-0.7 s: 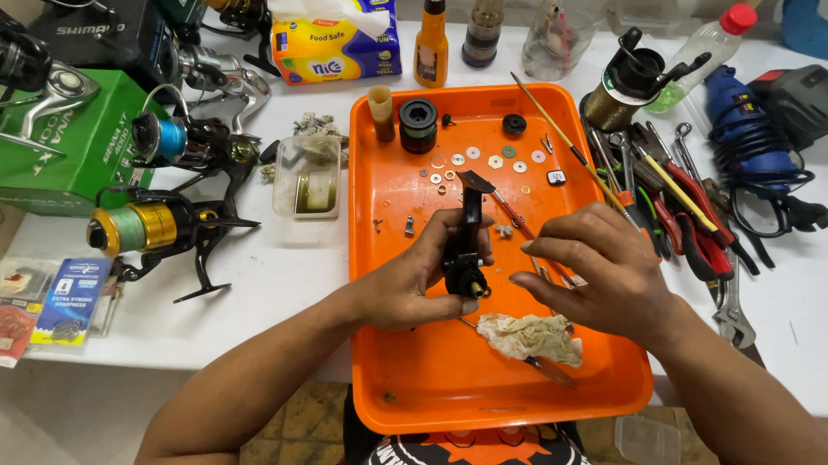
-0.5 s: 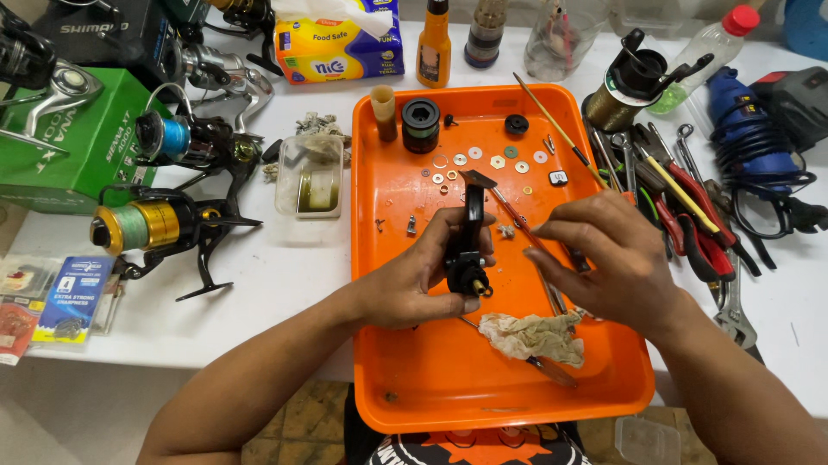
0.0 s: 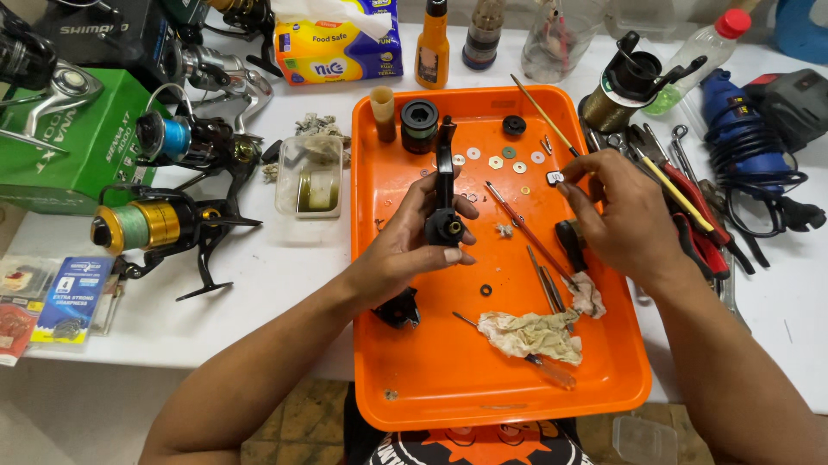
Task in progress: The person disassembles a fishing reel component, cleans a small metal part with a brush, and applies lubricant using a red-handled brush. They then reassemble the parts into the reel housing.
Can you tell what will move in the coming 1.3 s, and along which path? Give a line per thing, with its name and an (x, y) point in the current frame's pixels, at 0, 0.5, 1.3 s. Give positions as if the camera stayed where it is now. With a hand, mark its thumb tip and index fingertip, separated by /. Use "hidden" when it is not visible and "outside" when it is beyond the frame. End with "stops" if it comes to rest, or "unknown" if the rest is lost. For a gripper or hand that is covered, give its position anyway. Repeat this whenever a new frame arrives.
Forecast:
black fishing reel housing: (444, 207) (423, 187) (413, 195)
left hand: (454, 253)/(456, 181) (425, 230)/(435, 150) (403, 201)/(438, 150)
right hand: (566, 189)/(570, 178) (586, 177)/(570, 171) (578, 189)/(568, 183)

